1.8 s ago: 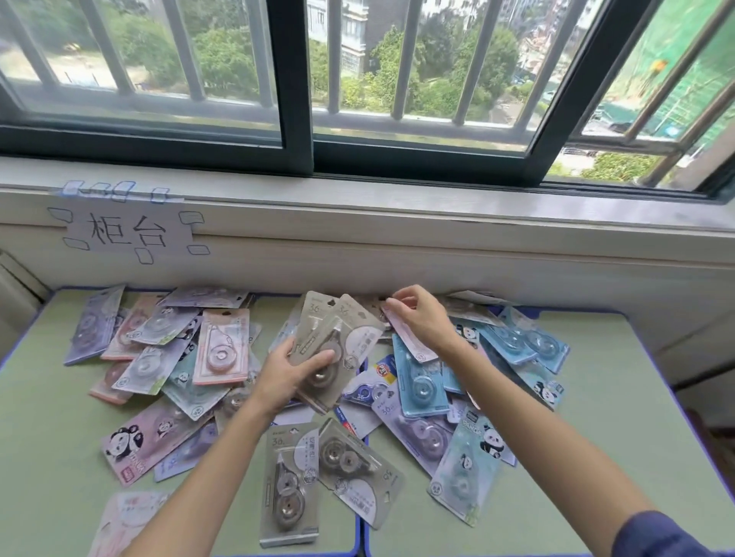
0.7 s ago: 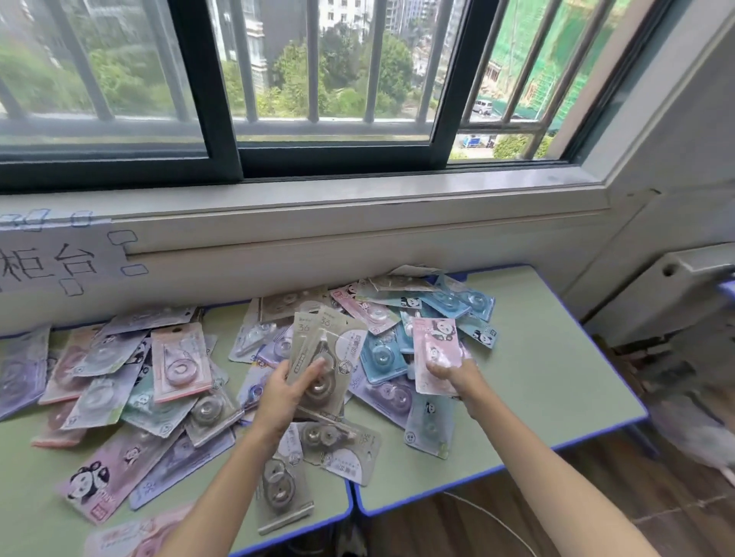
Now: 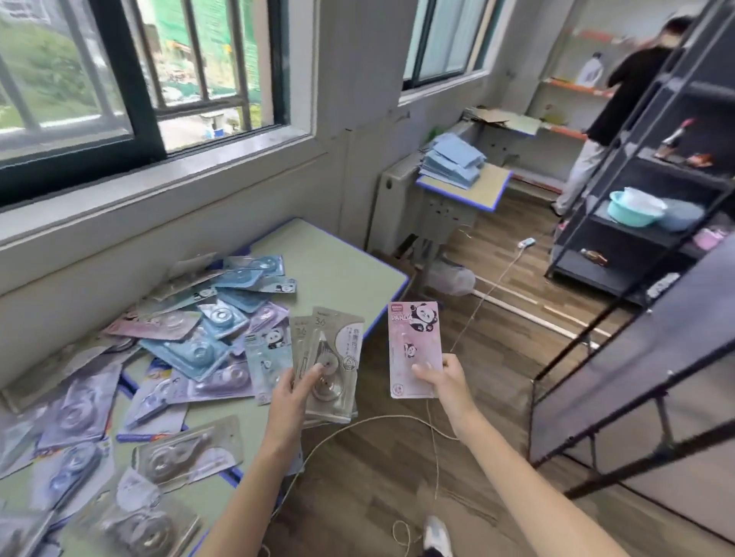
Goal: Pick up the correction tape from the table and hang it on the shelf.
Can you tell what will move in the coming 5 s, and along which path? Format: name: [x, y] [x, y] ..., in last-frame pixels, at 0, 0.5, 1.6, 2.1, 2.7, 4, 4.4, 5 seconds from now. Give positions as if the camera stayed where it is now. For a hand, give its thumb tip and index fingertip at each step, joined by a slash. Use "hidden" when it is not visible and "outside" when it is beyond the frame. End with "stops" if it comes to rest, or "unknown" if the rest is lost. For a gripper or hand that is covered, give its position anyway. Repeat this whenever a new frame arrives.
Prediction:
pink panda correction tape pack: [415, 349] outside outside outside outside outside stops
grey correction tape pack: [333, 365] [676, 438] outside outside outside outside outside outside
grey correction tape pack: [302, 354] [560, 386] outside outside outside outside outside outside
left hand: [321, 370]/[325, 366] [635, 432]/[607, 425] outside outside outside outside outside outside
right hand: [408, 368]/[425, 361] [730, 493]/outside outside outside outside outside outside outside

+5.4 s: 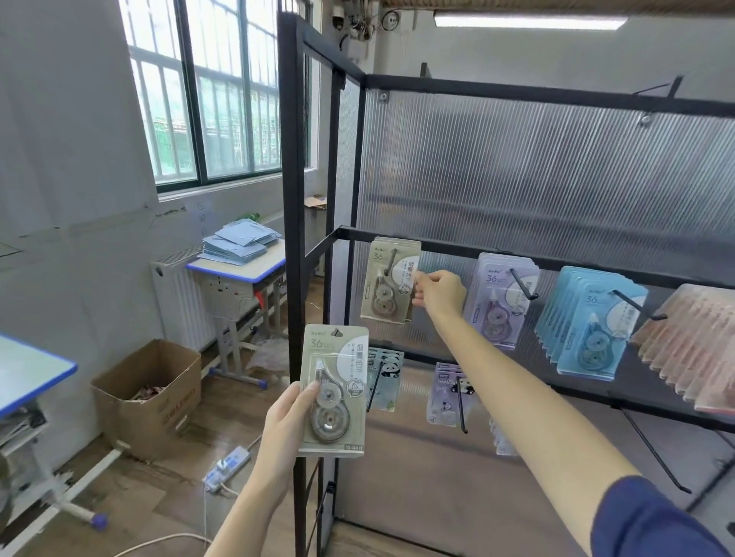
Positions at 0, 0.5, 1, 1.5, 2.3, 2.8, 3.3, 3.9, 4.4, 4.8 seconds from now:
grey correction tape pack: [390, 281] [402, 263] [402, 263] hidden hidden hidden hidden hidden hidden hidden
grey correction tape pack: [334, 390] [356, 351] [378, 326] [384, 309] [380, 293] [380, 293] hidden hidden hidden hidden
left hand: [328, 379]/[324, 398] [350, 343]/[346, 365] [308, 303]/[290, 257] [307, 313]/[287, 259] [257, 455]/[244, 413] outside outside outside outside outside
right hand: [420, 273]/[418, 284] [398, 306]/[392, 309] [414, 287]/[410, 289] [408, 277]/[410, 281] [306, 423]/[301, 397] outside/[74, 548] outside outside outside outside

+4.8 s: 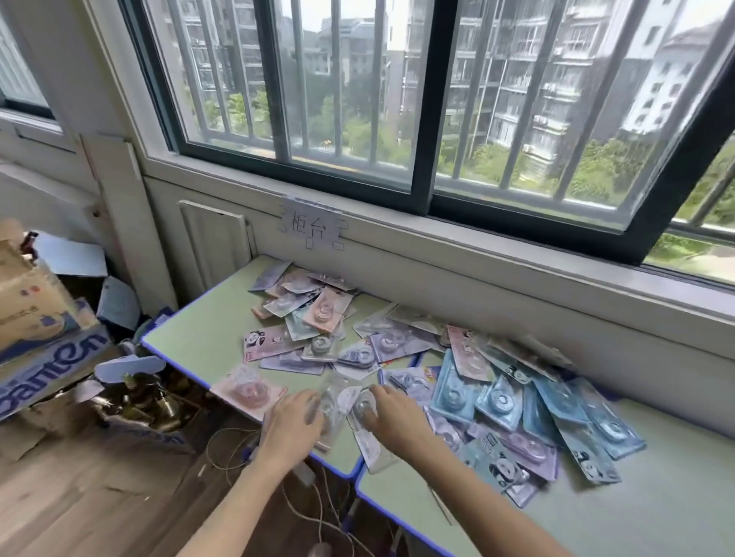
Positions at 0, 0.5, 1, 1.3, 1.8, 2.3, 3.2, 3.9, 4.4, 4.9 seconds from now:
peach correction tape pack: [327, 309] [327, 309] [334, 310] [354, 304] [358, 303] [361, 314] [340, 297] [353, 298] [376, 313] [440, 364]
pink panda correction tape pack: [469, 353] [469, 353] [469, 353] [469, 353] [466, 342] [465, 359] [358, 319] [368, 322] [390, 345] [442, 414]
blue correction tape pack: [455, 390] [455, 390] [455, 390] [455, 390] [455, 390] [455, 390] [455, 390] [447, 380] [454, 386] [520, 496]
left hand: [319, 407]/[317, 387] [299, 335]/[299, 325] [305, 312]/[307, 304] [337, 295]/[332, 294] [360, 303]/[354, 297] [362, 312]/[358, 308] [352, 305]/[352, 306] [363, 298]/[365, 311] [391, 323]/[390, 325] [439, 387]/[449, 393]
right hand: [367, 403]/[372, 393] [328, 327]/[335, 332] [328, 319]/[335, 322] [356, 319]/[357, 316] [454, 329]/[462, 334] [453, 367]/[485, 373] [361, 325]/[360, 336] [445, 381]/[483, 394] [447, 385]/[455, 391] [504, 490]/[516, 497]

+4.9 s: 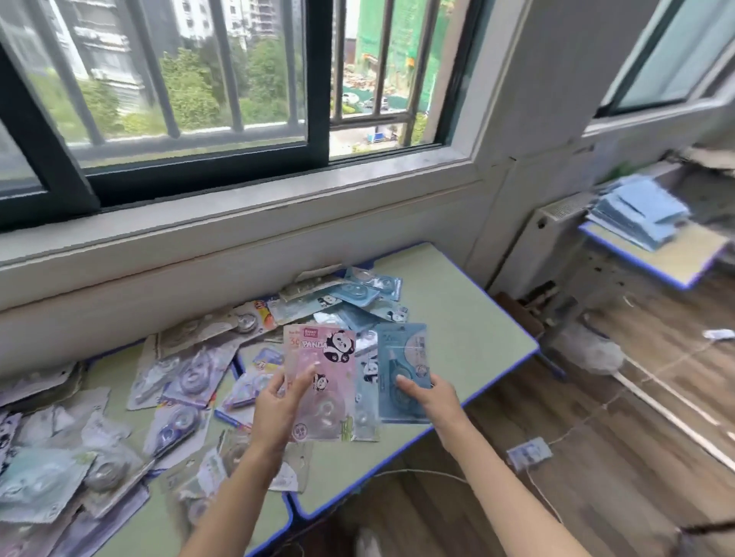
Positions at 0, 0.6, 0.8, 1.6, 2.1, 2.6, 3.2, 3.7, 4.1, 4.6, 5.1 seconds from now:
peach correction tape pack: [291, 350] [567, 454] outside hidden hidden hidden hidden hidden hidden hidden hidden
pink panda correction tape pack: [323, 384] [578, 523] outside hidden hidden hidden hidden hidden hidden hidden hidden
blue correction tape pack: [403, 372] outside outside hidden hidden hidden hidden hidden hidden hidden hidden
left hand: [318, 369]/[315, 362] [572, 496]/[541, 499] outside unknown
right hand: [396, 381]/[399, 375] outside outside unknown

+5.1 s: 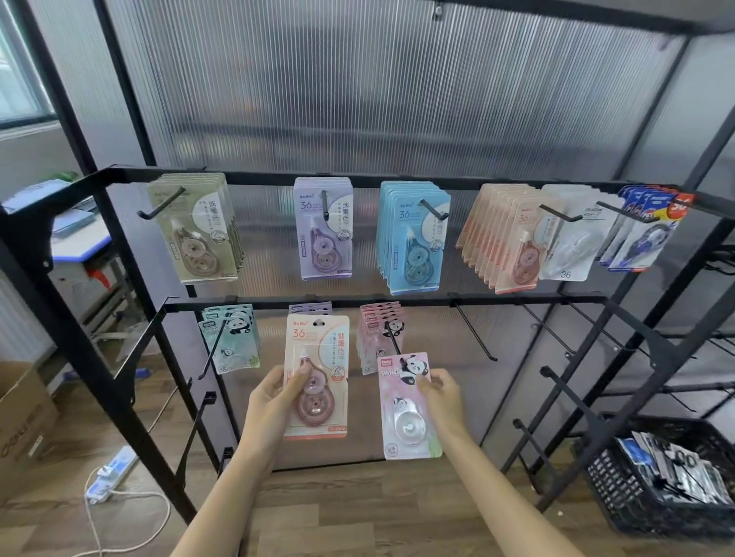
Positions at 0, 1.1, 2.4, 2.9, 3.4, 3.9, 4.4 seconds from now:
peach correction tape pack: [316, 377] [337, 372] [579, 274] [541, 250] [531, 249] hidden hidden
pink panda correction tape pack: [409, 405] [391, 345] [391, 345] [391, 345] [391, 345] hidden hidden
left hand: [308, 368]/[315, 368] [335, 364]/[340, 368] [458, 234]/[444, 207] [447, 259]/[431, 220] [272, 418]/[250, 385] outside outside
right hand: [419, 378]/[418, 381] [430, 350]/[427, 350] [599, 230]/[589, 234] [568, 232]/[569, 257] [332, 383]/[323, 367] outside outside

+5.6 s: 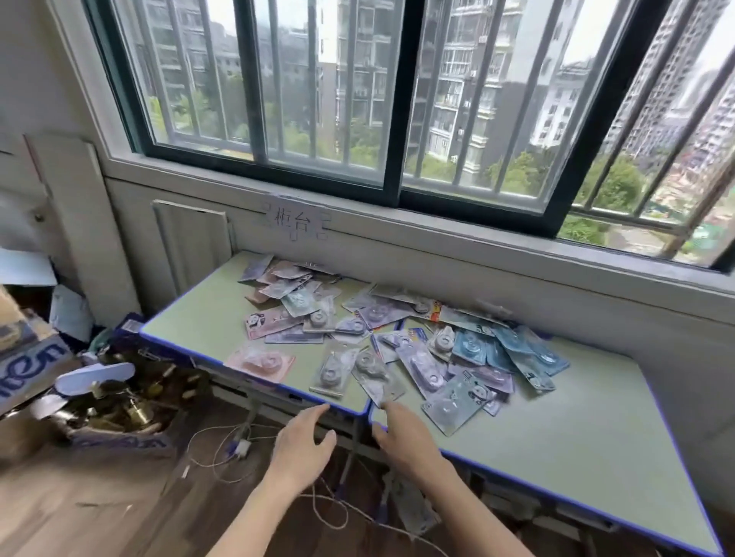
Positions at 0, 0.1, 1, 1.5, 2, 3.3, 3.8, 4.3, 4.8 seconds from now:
grey correction tape pack: [320, 317] [320, 317] [320, 317] [340, 293] [333, 269] [301, 256] [239, 265] [238, 262] [271, 263]
purple correction tape pack: [379, 314] [379, 314] [379, 314] [379, 314] [379, 314] [327, 277] [255, 269] [260, 274] [287, 269]
mint panda correction tape pack: [301, 300] [301, 300] [301, 300] [301, 300] [301, 300] hidden [302, 303] [338, 303] [306, 274]
left hand: [332, 429]/[327, 400] [322, 411]/[317, 386] [308, 317]/[305, 310] [311, 295]/[312, 289] [332, 273]/[331, 275] [317, 260]/[314, 271] [255, 271]/[250, 269] [259, 268]/[254, 274] [290, 269]/[290, 273]
right hand: [375, 419]/[382, 405] [362, 402]/[369, 390] [337, 314]/[339, 318] [348, 302]/[348, 301] [352, 282]/[350, 285] [328, 268]/[331, 274] [298, 295]/[316, 296] [335, 306]/[346, 305] [305, 277]/[317, 278]

